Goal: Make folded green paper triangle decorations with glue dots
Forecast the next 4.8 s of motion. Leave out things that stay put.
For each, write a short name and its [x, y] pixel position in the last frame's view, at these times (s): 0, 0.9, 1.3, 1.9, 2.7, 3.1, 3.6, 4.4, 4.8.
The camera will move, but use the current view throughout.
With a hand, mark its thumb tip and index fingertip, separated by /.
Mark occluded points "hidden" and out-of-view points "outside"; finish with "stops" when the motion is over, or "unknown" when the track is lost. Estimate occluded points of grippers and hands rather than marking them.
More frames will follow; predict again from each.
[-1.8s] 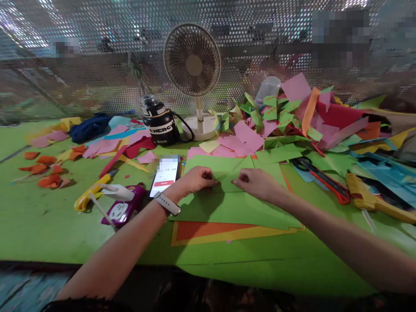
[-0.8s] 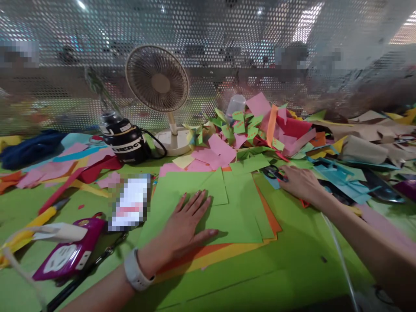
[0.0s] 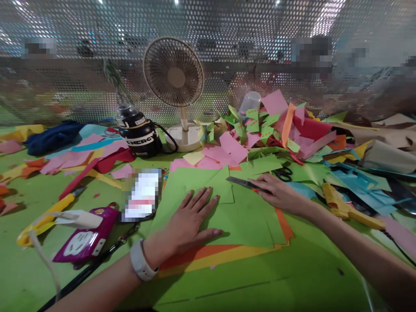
red and black utility knife: [257, 187] [256, 205] [255, 207] [251, 207] [242, 208] [241, 208] [235, 209] [224, 209] [222, 210]
right hand: [258, 191]/[244, 182] [254, 207]/[240, 200] [254, 210]/[242, 203] [248, 209]/[237, 203] [243, 211]/[234, 205] [244, 211]/[234, 206] [238, 211]/[231, 207] [227, 212]/[221, 207] [223, 213]/[216, 207]

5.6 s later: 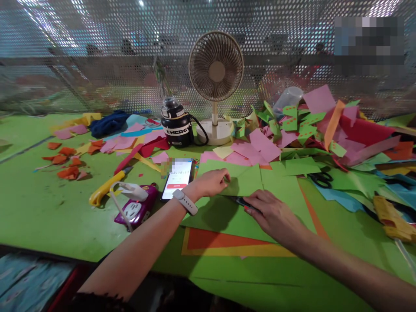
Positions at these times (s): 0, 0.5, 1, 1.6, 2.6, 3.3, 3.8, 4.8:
red and black utility knife: [252, 205] [247, 206] [242, 204] [323, 205] [346, 222] stops
green paper piece: [237, 179] [238, 180] [238, 179] [239, 180] [240, 178] [250, 185] [251, 213] [252, 218]
long green paper strip: hidden hidden hidden [244, 195] [319, 193] stops
left hand: [226, 184]/[229, 183] [226, 185]/[229, 182] [226, 185]/[229, 182] [228, 191]/[222, 183] [245, 213]/[254, 213] [227, 174]/[216, 160] [238, 186]/[232, 181] [240, 187]/[233, 198]
right hand: [250, 208]/[242, 203] [245, 208]/[238, 203] [240, 207]/[232, 203] [319, 207]/[308, 199] [313, 174]/[312, 174] [243, 178]/[251, 185] [242, 199]/[247, 209] [240, 205]/[250, 214]

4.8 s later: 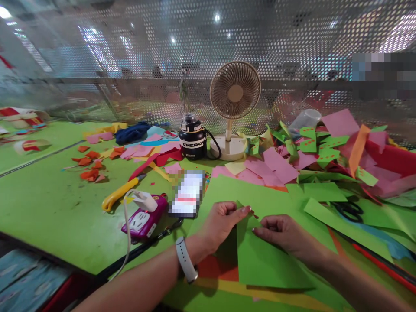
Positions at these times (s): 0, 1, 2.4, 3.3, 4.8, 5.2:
green paper piece: [268, 249] [270, 248] [261, 244] [254, 220] [257, 256] [252, 210]
left hand: [254, 209]/[245, 220] [254, 205]/[254, 216] [261, 219]/[255, 218] [244, 198]/[242, 198] [258, 229]/[253, 213] [245, 203]/[236, 192]
right hand: [253, 230]/[263, 242] [255, 228]/[262, 241] [252, 228]/[250, 235] [350, 222]/[333, 220] [269, 209]/[275, 223] [284, 202]/[284, 210]

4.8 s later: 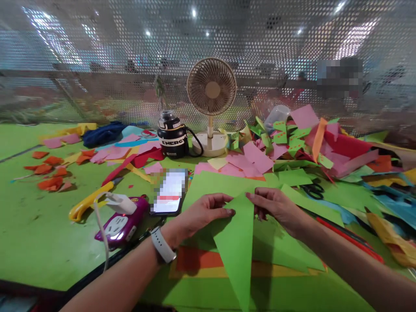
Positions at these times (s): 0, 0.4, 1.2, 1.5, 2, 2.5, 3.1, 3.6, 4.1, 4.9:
green paper piece: [237, 238] [232, 199] [239, 197] [235, 194] [234, 200] [230, 200] [223, 200] [230, 200] [230, 200] [234, 203]
left hand: [237, 214]/[234, 202] [226, 193]/[219, 185] [231, 207]/[224, 191] [222, 197]/[218, 184] [228, 213]/[231, 215] [225, 210]/[226, 214] [203, 202]/[200, 204] [251, 256]/[237, 204] [251, 253]/[233, 202] [250, 249]/[236, 205]
right hand: [246, 195]/[253, 208] [259, 187]/[261, 195] [250, 214]/[243, 206] [249, 209]/[240, 210] [238, 214]/[236, 212] [236, 208]/[238, 212] [234, 210]/[239, 211] [236, 207]/[239, 210] [236, 207]/[239, 210] [271, 198]/[266, 198]

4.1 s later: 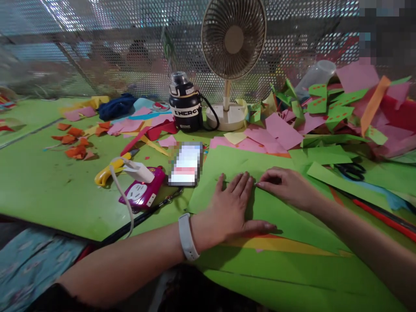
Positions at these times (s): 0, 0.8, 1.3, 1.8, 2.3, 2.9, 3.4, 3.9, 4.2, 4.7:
green paper piece: [250, 176] [255, 180] [255, 178] [254, 174] [256, 175] [258, 178] [257, 175] stops
right hand: [257, 184]/[259, 187] [302, 176]/[293, 176] [259, 210]/[255, 183] [259, 212]/[256, 183] [260, 211]/[256, 184] [280, 203]/[277, 178] [260, 213]/[258, 186] [262, 213]/[260, 182] [262, 213]/[261, 183] [260, 213]/[258, 186]

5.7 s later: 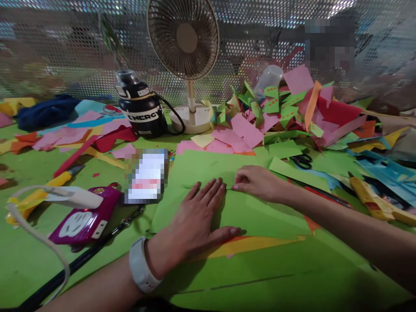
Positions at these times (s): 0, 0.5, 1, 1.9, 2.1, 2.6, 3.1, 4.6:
right hand: [232, 187]/[237, 188] [258, 180]/[264, 182] [229, 188]/[232, 188] [250, 190]/[258, 188] [262, 191]/[270, 188] [222, 193]/[234, 191] [222, 197]/[237, 192] [221, 198]/[238, 191]

